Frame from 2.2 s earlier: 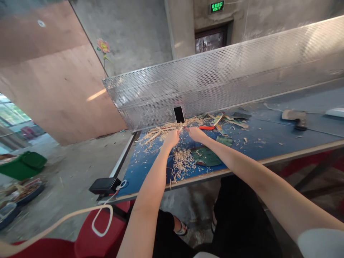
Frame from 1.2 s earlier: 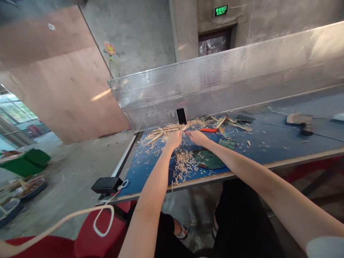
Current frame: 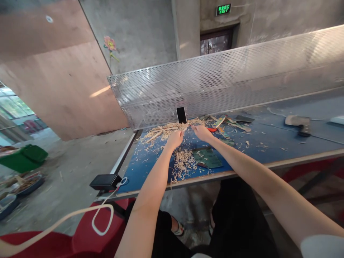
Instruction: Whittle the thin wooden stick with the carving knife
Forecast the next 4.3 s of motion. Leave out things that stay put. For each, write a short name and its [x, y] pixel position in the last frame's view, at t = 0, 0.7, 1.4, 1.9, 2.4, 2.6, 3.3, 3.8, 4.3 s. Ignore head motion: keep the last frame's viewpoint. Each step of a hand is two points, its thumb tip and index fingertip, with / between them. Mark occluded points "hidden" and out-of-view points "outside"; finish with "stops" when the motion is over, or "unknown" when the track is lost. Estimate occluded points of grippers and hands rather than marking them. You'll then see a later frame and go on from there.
small carving knife: [192, 128] [188, 132] [194, 127] [188, 133] [199, 124] [192, 127] [191, 127] [190, 128] [186, 132]
right hand: [192, 127]/[193, 132] [187, 133]/[191, 137] [193, 126]/[195, 134] [187, 133]/[190, 139] [200, 122]/[200, 127] [191, 126]/[192, 133] unknown

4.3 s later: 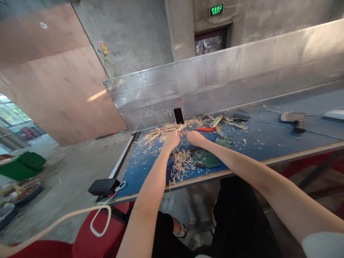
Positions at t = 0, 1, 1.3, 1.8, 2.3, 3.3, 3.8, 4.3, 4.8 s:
small carving knife: [184, 133] [201, 123] [190, 128] [185, 132] [199, 126] [184, 133] [183, 132] [196, 125] [188, 131]
right hand: [183, 134]/[186, 136] [202, 121]/[204, 125] [189, 127]/[192, 132] [185, 132]/[188, 136] [200, 123]/[200, 125] [184, 132]/[188, 136] [183, 132]/[186, 135] [196, 124]/[198, 129] [186, 130]/[188, 136]

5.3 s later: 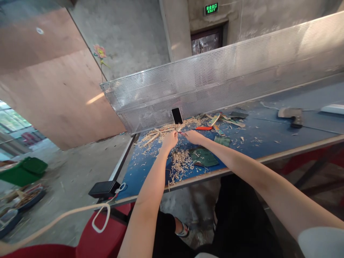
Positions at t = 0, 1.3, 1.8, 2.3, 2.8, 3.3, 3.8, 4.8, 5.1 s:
thin wooden stick: [178, 130] [178, 130] [178, 130] [179, 129] [176, 130] [178, 130] [186, 130] [178, 133] [177, 132]
small carving knife: [182, 134] [181, 132] [181, 132] [196, 124] [182, 133] [183, 133] [182, 133] stops
left hand: [177, 133]/[178, 137] [177, 132]/[177, 138] [178, 131]/[177, 138] [179, 131]/[179, 137] [177, 131]/[178, 136] [178, 132]/[179, 138] [185, 131]/[185, 138] [177, 136]/[179, 139] [177, 137]/[176, 140]
right hand: [181, 134]/[185, 138] [181, 134]/[186, 135] [181, 133]/[185, 135] [195, 121]/[197, 126] [181, 133]/[186, 138] [182, 132]/[186, 136] unknown

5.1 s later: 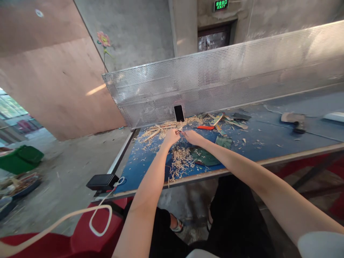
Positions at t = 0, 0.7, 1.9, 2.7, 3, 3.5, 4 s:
thin wooden stick: [179, 130] [181, 129] [176, 126] [171, 138] stops
small carving knife: [182, 133] hidden [196, 124] [179, 134] [178, 139] [177, 140] [176, 144]
left hand: [178, 135]/[177, 137] [179, 133]/[180, 137] [162, 120]/[167, 124] [167, 120]/[171, 126] [169, 120]/[171, 126] [170, 121]/[172, 126] [169, 123]/[169, 131]

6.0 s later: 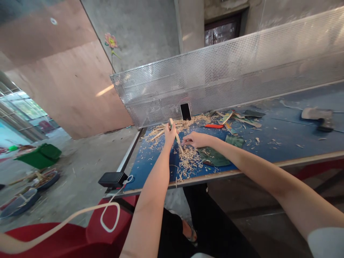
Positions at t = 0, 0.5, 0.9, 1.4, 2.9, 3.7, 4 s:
small carving knife: [183, 144] [185, 137] [184, 139] [184, 140] stops
right hand: [186, 144]/[186, 148] [185, 139]/[184, 140] [185, 141]/[184, 143] stops

